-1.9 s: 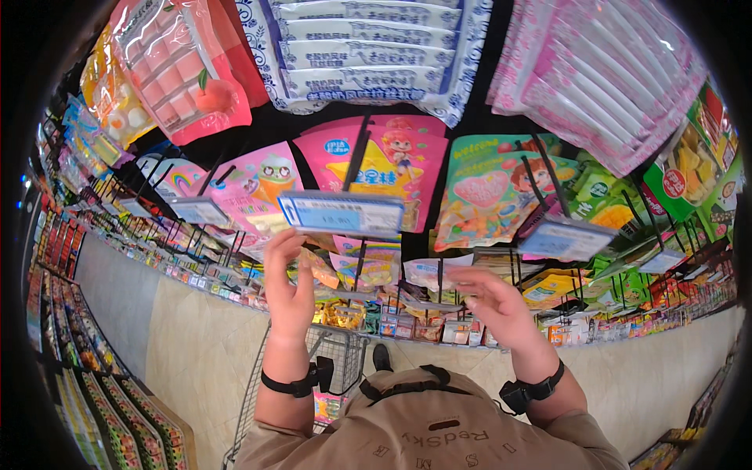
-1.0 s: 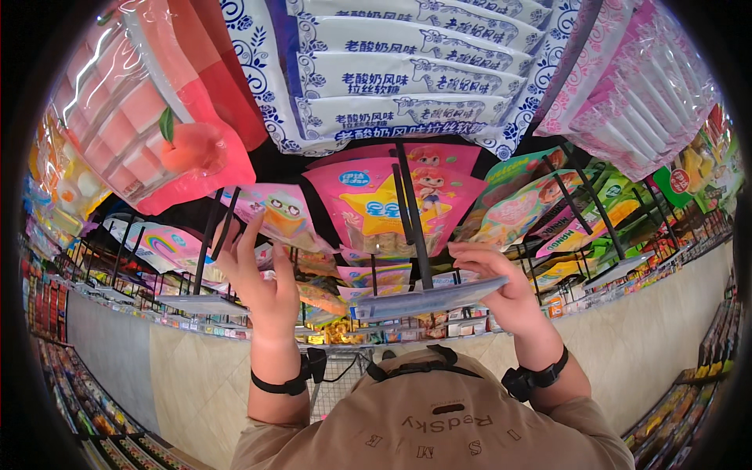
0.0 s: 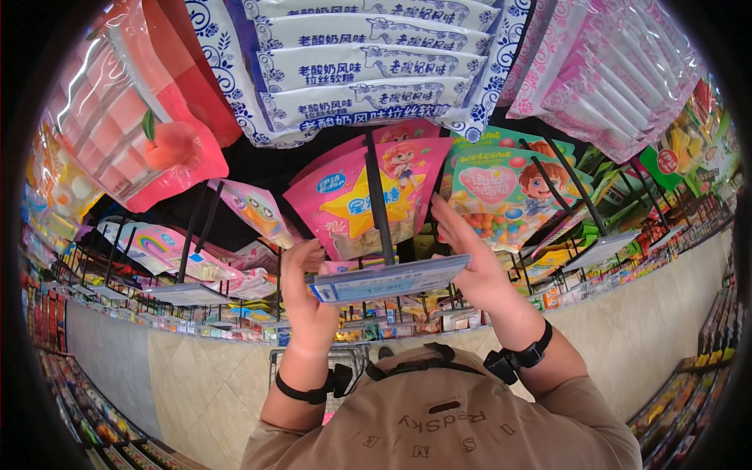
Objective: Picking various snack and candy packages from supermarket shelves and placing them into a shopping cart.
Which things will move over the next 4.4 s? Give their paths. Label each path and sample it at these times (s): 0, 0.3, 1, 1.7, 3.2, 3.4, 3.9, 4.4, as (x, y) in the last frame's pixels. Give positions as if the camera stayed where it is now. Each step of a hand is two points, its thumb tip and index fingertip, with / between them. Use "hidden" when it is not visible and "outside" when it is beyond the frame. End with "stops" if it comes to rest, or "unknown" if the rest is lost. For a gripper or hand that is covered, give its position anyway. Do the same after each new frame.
pink star candy bag: (370, 202) (370, 207) (367, 271) (389, 371) outside outside outside (334, 434)
left hand: (327, 268)/(316, 246) (327, 268)/(310, 246) (320, 318)/(321, 316) (392, 415)/(371, 411) outside outside outside (342, 458)/(340, 455)
right hand: (437, 261)/(440, 201) (439, 262)/(440, 214) (442, 327)/(425, 295) (454, 375)/(432, 364) outside outside outside (340, 429)/(340, 427)

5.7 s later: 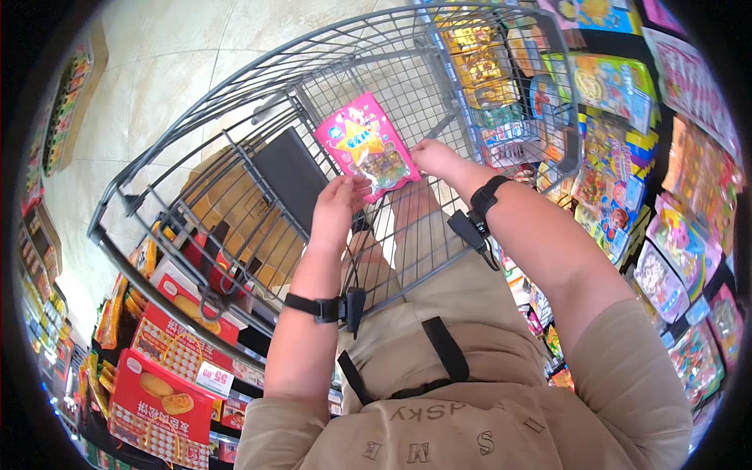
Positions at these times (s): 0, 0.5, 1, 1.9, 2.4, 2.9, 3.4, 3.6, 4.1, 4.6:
teal cartoon gumball bag: (698, 365) (698, 365) (698, 365) (698, 365) (698, 365) (698, 365) (698, 365) (698, 365) (695, 366) (687, 388)
left hand: (350, 181)/(362, 180) (242, 334)/(260, 343) (211, 375)/(229, 374) (479, 391)/(464, 383) (619, 345)/(602, 354) (643, 359)/(640, 359) (696, 345)/(699, 341) (702, 333)/(713, 326) (700, 330)/(707, 321) (689, 361)/(689, 353)
right hand: (411, 156)/(414, 159) (515, 186)/(507, 178) (555, 295)/(552, 286) (554, 353)/(555, 346) (595, 375)/(599, 371) (618, 383)/(622, 379) (640, 379)/(650, 372) (649, 378)/(662, 373) (656, 378)/(668, 370) (648, 395)/(661, 387)

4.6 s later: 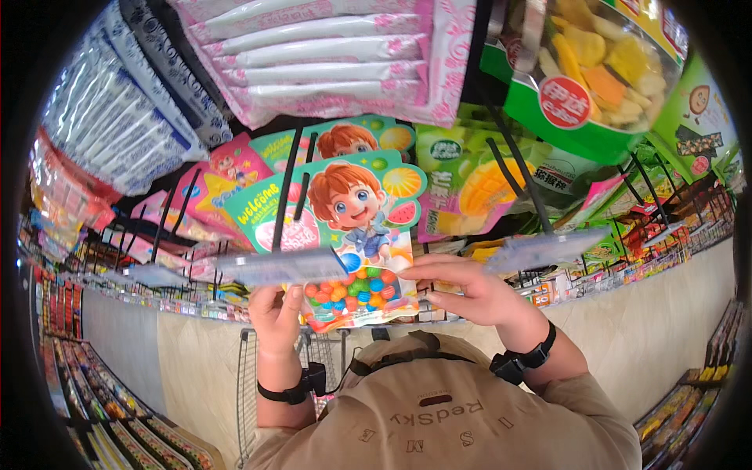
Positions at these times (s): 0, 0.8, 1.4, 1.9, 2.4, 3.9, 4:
teal cartoon gumball bag: (335, 241) (356, 376) (332, 456) outside outside (315, 383) (317, 380)
left hand: (298, 289)/(298, 286) (327, 400)/(328, 396) (330, 468)/(319, 453) outside outside (327, 400)/(332, 401) (327, 398)/(332, 398)
right hand: (431, 298)/(406, 275) (434, 366)/(406, 359) (370, 443)/(348, 419) outside outside (314, 374)/(318, 373) (313, 372)/(318, 371)

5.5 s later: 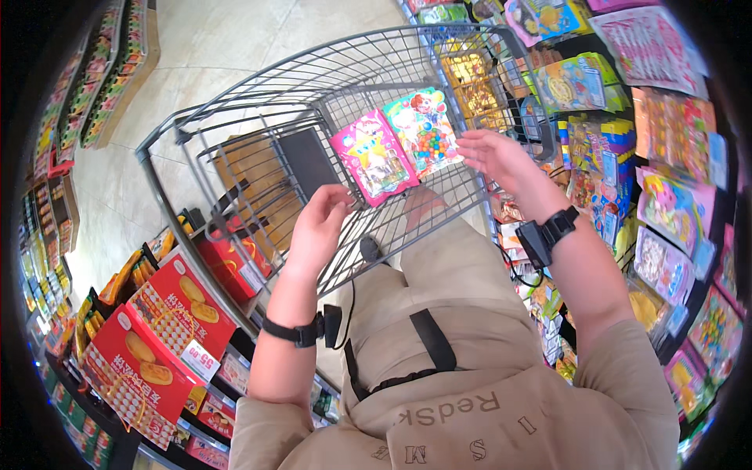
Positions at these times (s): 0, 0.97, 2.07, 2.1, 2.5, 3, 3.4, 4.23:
left hand: (343, 204)/(347, 192) (275, 344)/(278, 334) (585, 343)/(591, 336) (589, 343)/(595, 337) (617, 360)/(624, 354) (665, 353)/(673, 351) (679, 349)/(691, 339) (662, 369)/(672, 361)
right hand: (477, 137)/(465, 136) (537, 328)/(531, 322) (593, 400)/(594, 391) (594, 402)/(595, 392) (606, 413)/(612, 402) (631, 413)/(651, 399) (648, 398)/(667, 389) (650, 395)/(652, 388)

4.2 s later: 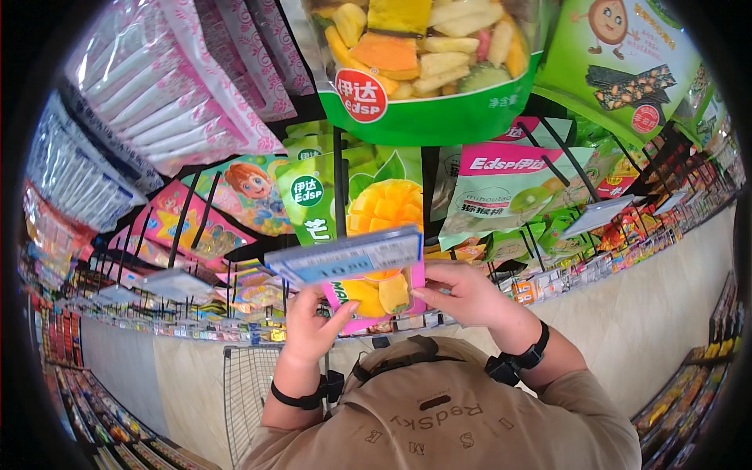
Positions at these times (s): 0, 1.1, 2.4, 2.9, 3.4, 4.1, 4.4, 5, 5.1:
green and pink dried mango bag: (362, 241) (337, 416) (236, 449) (260, 405) (298, 389) (299, 391) (286, 393) stops
left hand: (352, 304)/(338, 291) (349, 446)/(340, 437) outside/(249, 461) (269, 420)/(274, 419) (306, 403)/(311, 402) (303, 408)/(308, 405) (282, 425)/(287, 421) outside outside
right hand: (416, 296)/(410, 287) (377, 412)/(368, 407) (252, 441)/(249, 435) (264, 402)/(273, 399) (302, 383)/(309, 380) (306, 379)/(312, 376) (291, 379)/(295, 379) (295, 385)/(297, 385) (310, 387)/(311, 387)

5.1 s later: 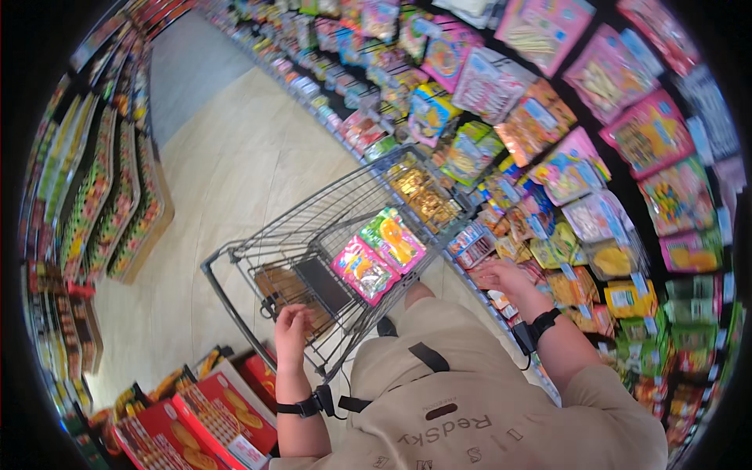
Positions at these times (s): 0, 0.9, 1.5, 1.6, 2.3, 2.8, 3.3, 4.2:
left hand: (300, 313)/(303, 308) (446, 269)/(451, 266) (567, 291)/(569, 290) (577, 296)/(580, 293) (631, 280)/(633, 277) (657, 246)/(663, 232) (668, 251)/(671, 237) (663, 250)/(663, 244)
right hand: (487, 267)/(481, 267) (567, 351)/(563, 344) (613, 367)/(611, 359) (619, 367)/(616, 360) (645, 346)/(649, 332) (667, 313)/(679, 292) (667, 294)/(681, 276) (669, 293)/(673, 279)

